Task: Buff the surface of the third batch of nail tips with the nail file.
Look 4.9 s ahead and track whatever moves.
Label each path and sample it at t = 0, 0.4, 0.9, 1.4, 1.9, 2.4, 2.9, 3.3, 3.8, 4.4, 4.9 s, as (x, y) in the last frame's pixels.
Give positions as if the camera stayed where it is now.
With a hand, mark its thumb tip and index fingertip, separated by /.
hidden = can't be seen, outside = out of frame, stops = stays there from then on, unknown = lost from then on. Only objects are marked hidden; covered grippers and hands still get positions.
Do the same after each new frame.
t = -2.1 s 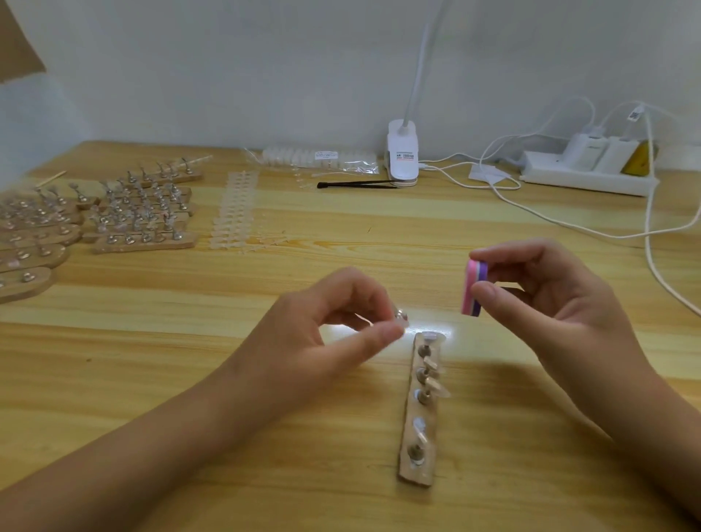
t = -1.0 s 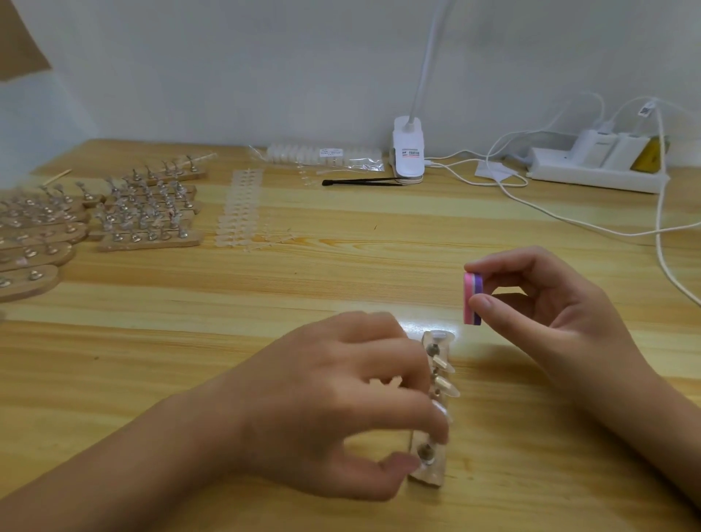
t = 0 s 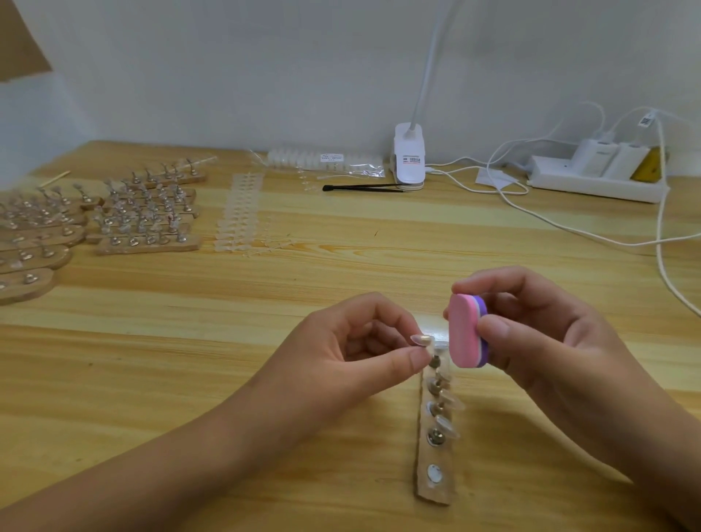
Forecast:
pink and purple nail buffer: (468, 330) (461, 357) (454, 352) (448, 367) (444, 377) (456, 369) (445, 347) (437, 372) (453, 338) (447, 354) (477, 321)
metal peg with nail tip: (422, 342) (427, 339) (418, 330) (410, 320) (416, 323) (422, 325) (413, 338) (406, 335) (410, 344) (414, 349) (410, 338)
left hand: (433, 360)/(425, 347) (433, 358)/(430, 347) (422, 338)/(420, 333) (408, 298)/(420, 315) (420, 336)/(432, 310) (424, 343)/(437, 331) (427, 361)/(419, 345) (422, 358)/(419, 343) (424, 368)/(420, 356) (427, 372)/(425, 361) (421, 362)/(417, 349)
right hand: (502, 333)/(458, 297) (483, 348)/(449, 311) (472, 359)/(449, 321) (462, 367)/(425, 305) (452, 379)/(412, 323) (470, 365)/(433, 299) (459, 359)/(452, 322) (456, 371)/(447, 332) (480, 344)/(464, 307) (459, 354)/(446, 322) (491, 332)/(488, 290)

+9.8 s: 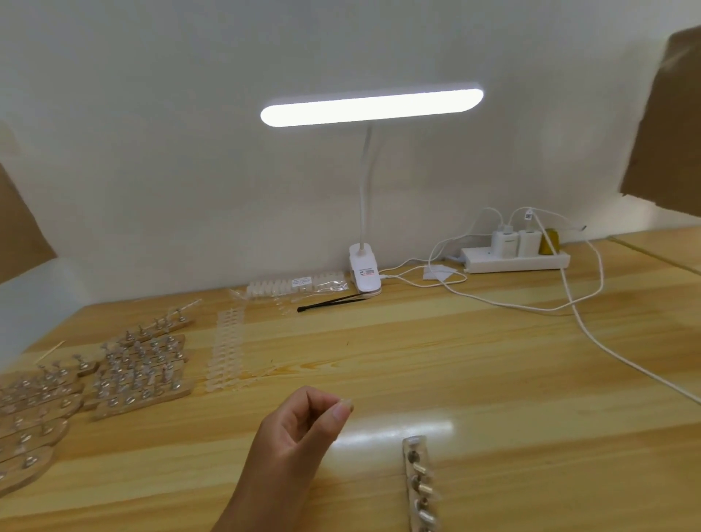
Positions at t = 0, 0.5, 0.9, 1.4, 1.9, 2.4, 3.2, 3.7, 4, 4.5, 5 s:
pink and purple nail buffer: hidden hidden (391, 416) (391, 424) (387, 412) (385, 416) (382, 413) (382, 432) (438, 371) (450, 380) (460, 387)
metal peg with nail tip: hidden hidden (363, 418) (366, 422) (368, 429) (365, 426) (369, 436) (360, 430) (383, 441) (387, 444) outside

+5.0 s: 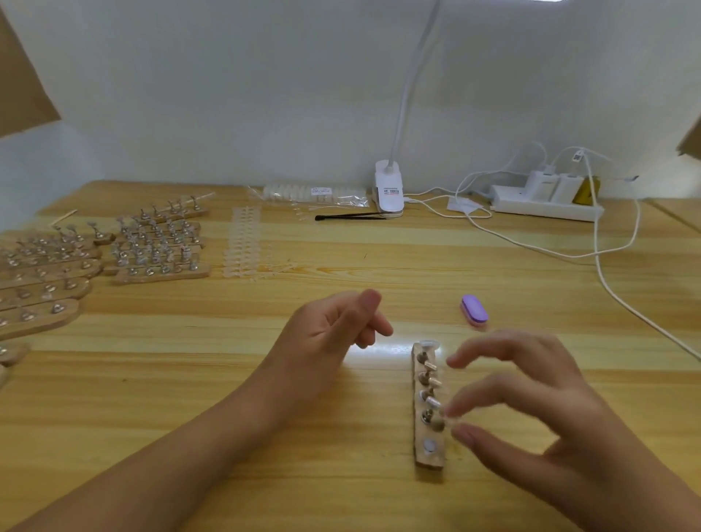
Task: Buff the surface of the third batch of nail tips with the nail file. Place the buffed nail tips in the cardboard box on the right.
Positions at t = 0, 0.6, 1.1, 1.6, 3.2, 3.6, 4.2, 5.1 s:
cardboard nail display strip: (428, 406) (429, 407) (569, 353) hidden hidden hidden hidden hidden
metal peg with nail tip: (429, 411) (430, 412) (598, 359) hidden hidden hidden hidden hidden
metal peg with nail tip: (438, 422) (433, 445) (641, 371) hidden hidden hidden hidden hidden
cardboard display strip with five bare pegs: (161, 272) (161, 272) (161, 272) (161, 272) (161, 272) (161, 272) (161, 272) (325, 324)
left hand: (373, 289)/(394, 330) (412, 381)/(416, 313) (390, 322)/(391, 289) unknown
right hand: (454, 428)/(443, 415) (403, 499)/(456, 448) (601, 405)/(620, 382) unknown

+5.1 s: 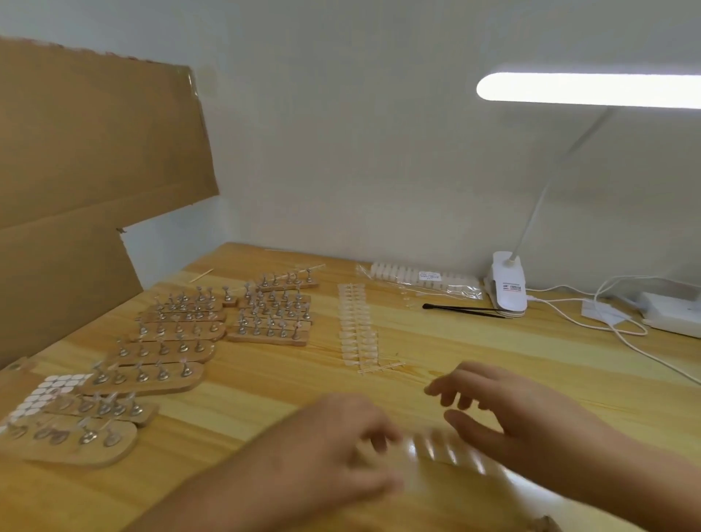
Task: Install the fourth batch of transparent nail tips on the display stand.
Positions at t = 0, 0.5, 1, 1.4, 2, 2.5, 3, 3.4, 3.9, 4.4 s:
cardboard display strip with five bare pegs: (444, 455) (482, 482) (540, 522) (540, 522) (540, 522) (540, 522) (540, 522) outside outside outside
strip of transparent nail tips: (357, 325) (353, 313) (357, 283) (559, 338) (577, 363) (589, 372) (668, 424) (693, 431) (646, 485) (539, 434)
strip of transparent nail tips: hidden hidden hidden hidden (539, 488) (535, 504) (359, 376) (369, 382) stops
left hand: (405, 471)/(412, 435) (356, 321)/(333, 287) (353, 295)/(332, 255) (506, 448)/(496, 339) (558, 398)/(557, 408) (551, 409)/(553, 420) (444, 398)/(417, 345) outside/(541, 468) outside/(622, 462) (556, 444)/(555, 439)
right hand: (442, 407)/(416, 383) (490, 520)/outside (563, 396)/(507, 409) (621, 361)/(571, 330) (568, 386)/(557, 342) (615, 408)/(582, 342) (689, 521)/(612, 444) outside/(700, 427) outside/(682, 444) outside

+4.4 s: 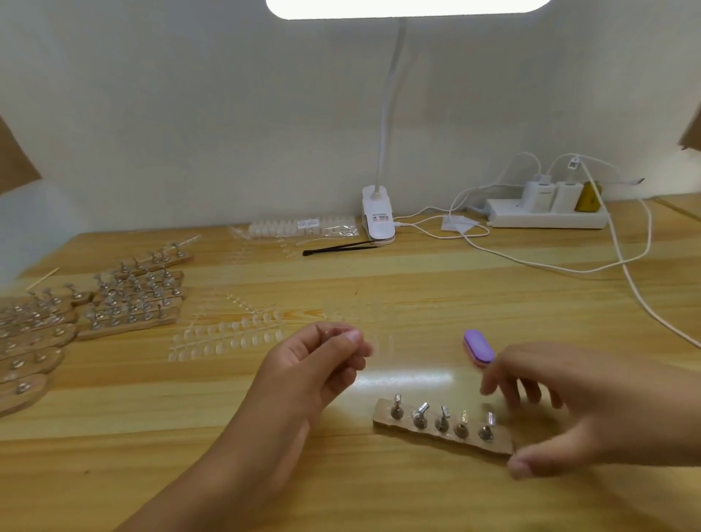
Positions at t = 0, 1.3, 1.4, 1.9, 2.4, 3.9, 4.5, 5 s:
strip of transparent nail tips: (356, 335) (395, 385) (408, 395) (411, 399) (383, 369) (398, 376) (398, 376) (407, 386)
left hand: (360, 338)/(366, 335) (438, 397)/(426, 392) (437, 406)/(432, 404) (430, 399)/(427, 404) (400, 368)/(403, 370) (409, 383)/(418, 371) (412, 389)/(421, 387) (408, 389)/(429, 396)
right hand: (517, 485)/(475, 394) (438, 394)/(450, 386) (470, 382)/(464, 373) (440, 359)/(441, 345) (435, 371)/(427, 350) (436, 356)/(414, 332) (415, 384)/(422, 382) (432, 358)/(443, 356)

